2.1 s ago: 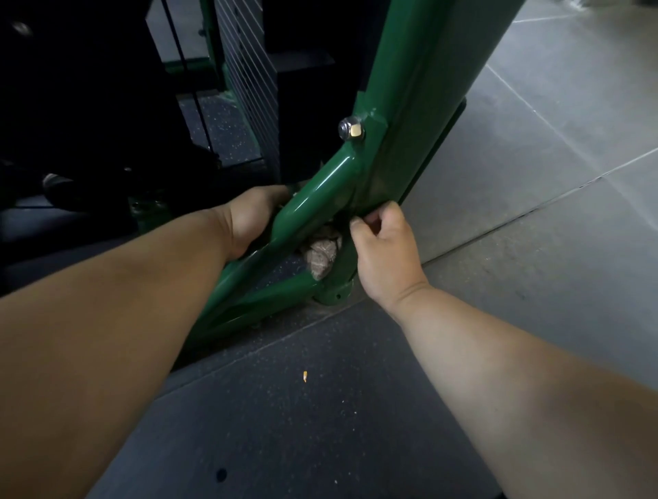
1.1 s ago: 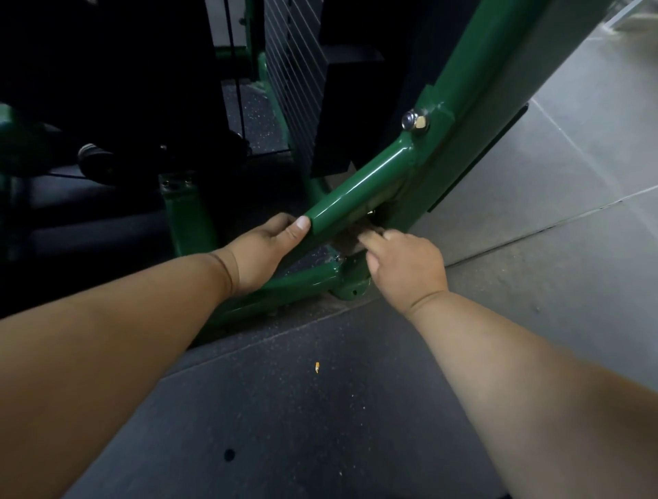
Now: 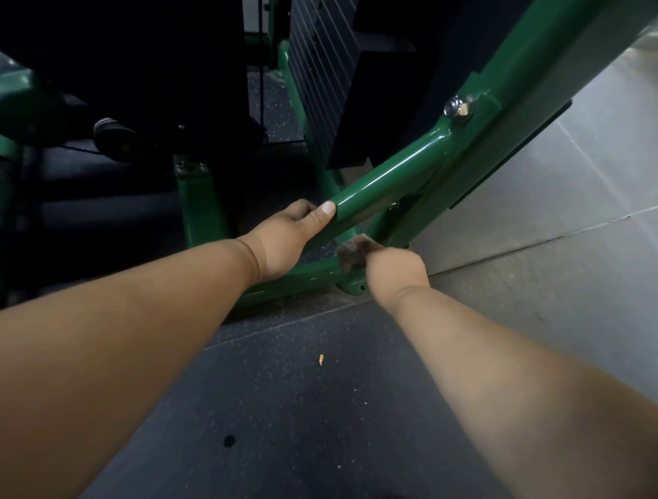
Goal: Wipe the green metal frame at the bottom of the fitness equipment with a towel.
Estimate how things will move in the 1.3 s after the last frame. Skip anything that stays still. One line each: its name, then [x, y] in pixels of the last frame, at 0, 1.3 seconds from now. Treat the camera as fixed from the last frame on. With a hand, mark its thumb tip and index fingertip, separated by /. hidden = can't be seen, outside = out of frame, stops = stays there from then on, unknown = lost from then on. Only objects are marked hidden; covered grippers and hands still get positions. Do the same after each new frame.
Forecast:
brown striped towel: [355, 251] [311, 259]
right hand: [374, 257]/[363, 244] [293, 286]/[290, 286]

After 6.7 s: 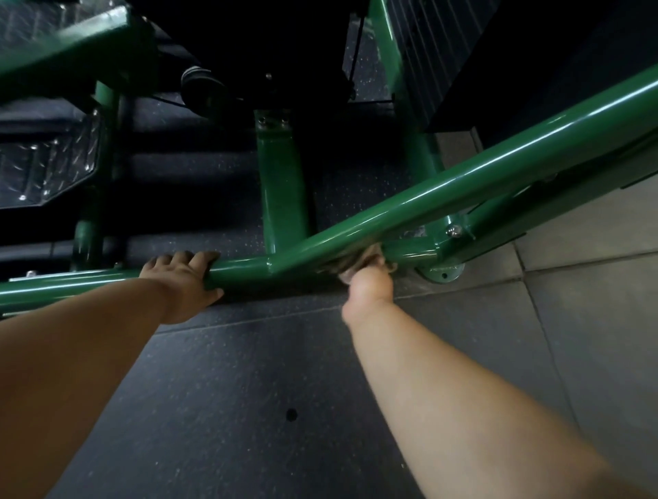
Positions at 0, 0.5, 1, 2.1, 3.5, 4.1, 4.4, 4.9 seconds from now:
brown striped towel: hidden [382, 262] [447, 258] [464, 256] [466, 216] [529, 205] [487, 221] outside
left hand: [225, 285]/[213, 247] [227, 282]/[209, 249] [295, 281]/[275, 241] [289, 271]/[273, 243] [292, 271]/[273, 244] [410, 229]/[385, 200] [403, 228]/[385, 205] [404, 229]/[375, 198]

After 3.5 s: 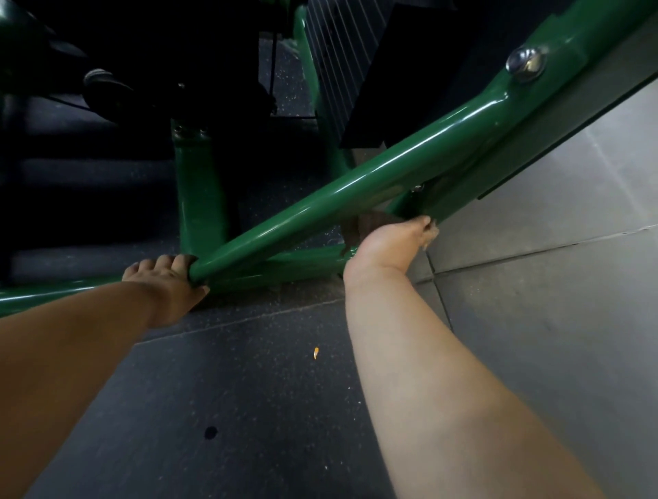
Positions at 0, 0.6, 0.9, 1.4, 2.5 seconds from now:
brown striped towel: [372, 223] [413, 213] [385, 227] [562, 73] [224, 196]
left hand: [209, 281]/[189, 254] [309, 235]/[291, 209] [304, 234]/[292, 213] [305, 235]/[282, 206] [206, 183]/[194, 169]
right hand: [400, 227]/[423, 231] [440, 202]/[473, 213] [451, 217]/[461, 228] [483, 94]/[592, 70] [276, 212]/[325, 193]

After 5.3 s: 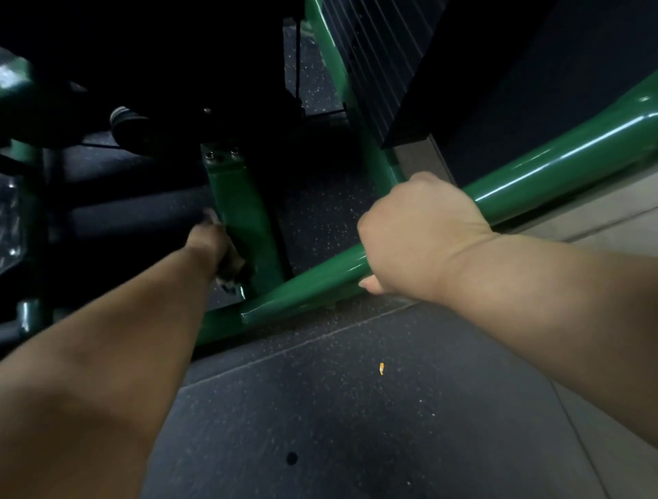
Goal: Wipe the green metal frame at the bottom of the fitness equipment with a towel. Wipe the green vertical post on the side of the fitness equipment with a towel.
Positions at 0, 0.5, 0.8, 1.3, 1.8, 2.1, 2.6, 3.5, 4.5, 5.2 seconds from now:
brown striped towel: [230, 262] [250, 245] [262, 235] [281, 218] [286, 264] [306, 253] [296, 282] [499, 239] [525, 227] outside
right hand: [355, 278]/[387, 245] [355, 275]/[385, 242] [356, 276]/[386, 243] [358, 274]/[386, 243] [360, 271]/[388, 245] [356, 272]/[394, 245] [368, 284]/[357, 216] [515, 251]/[522, 255] [514, 252]/[505, 237] outside

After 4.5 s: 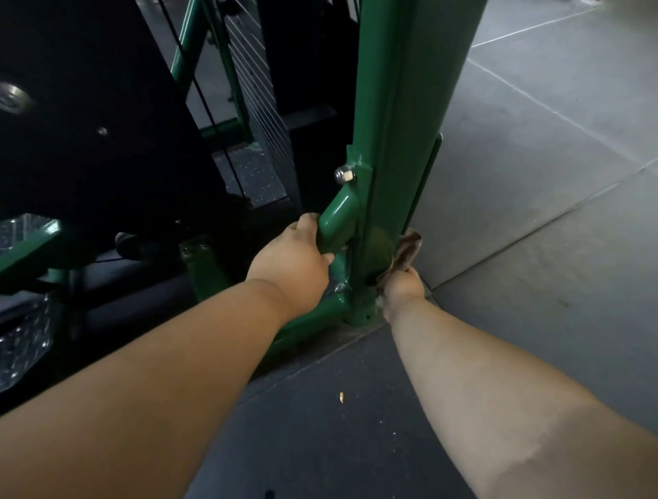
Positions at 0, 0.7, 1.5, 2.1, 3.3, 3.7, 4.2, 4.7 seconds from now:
brown striped towel: [403, 255] [440, 168] [322, 149] [352, 118] [360, 144] [394, 133] [399, 109] [399, 14]
left hand: [326, 249]/[317, 214] [324, 254]/[314, 219] [331, 250]/[316, 217] [322, 128]/[308, 98] [332, 109]/[303, 97] [455, 97]/[412, 48] [418, 114]/[324, 63] [355, 37]/outside
right hand: [399, 274]/[394, 265] [405, 205]/[420, 187] [364, 168]/[340, 127] [408, 166]/[423, 143] [407, 180]/[424, 161] [437, 144]/[438, 132] [396, 167]/[428, 123] [398, 49]/[500, 3]

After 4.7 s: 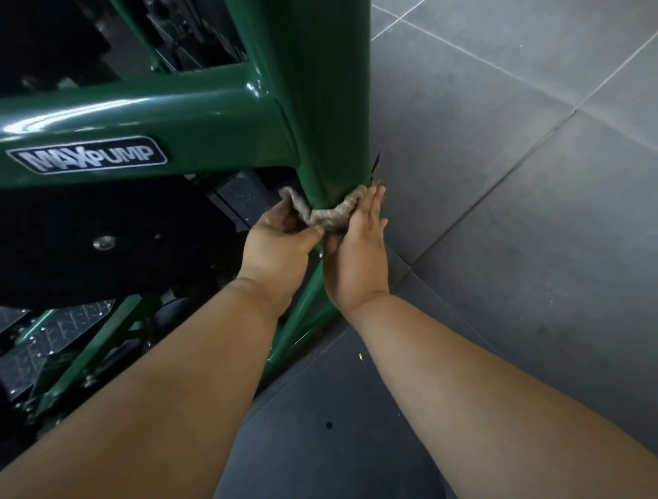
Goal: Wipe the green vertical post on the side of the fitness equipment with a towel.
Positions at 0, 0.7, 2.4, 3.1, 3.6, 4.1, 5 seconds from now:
brown striped towel: [329, 213] [336, 213] [347, 188] [310, 207] [330, 213] [347, 234] [361, 166]
left hand: [313, 240]/[308, 206] outside/[182, 62] [230, 65]/[225, 89] [225, 40]/[217, 70] [220, 30]/[219, 65] [222, 36]/[219, 70] [228, 41]/[217, 68]
right hand: [333, 228]/[375, 189] [348, 222]/[374, 192] [360, 180]/[358, 149] [323, 210]/[319, 184] [328, 209]/[320, 178] [378, 232]/[366, 218] [377, 156]/[365, 130]

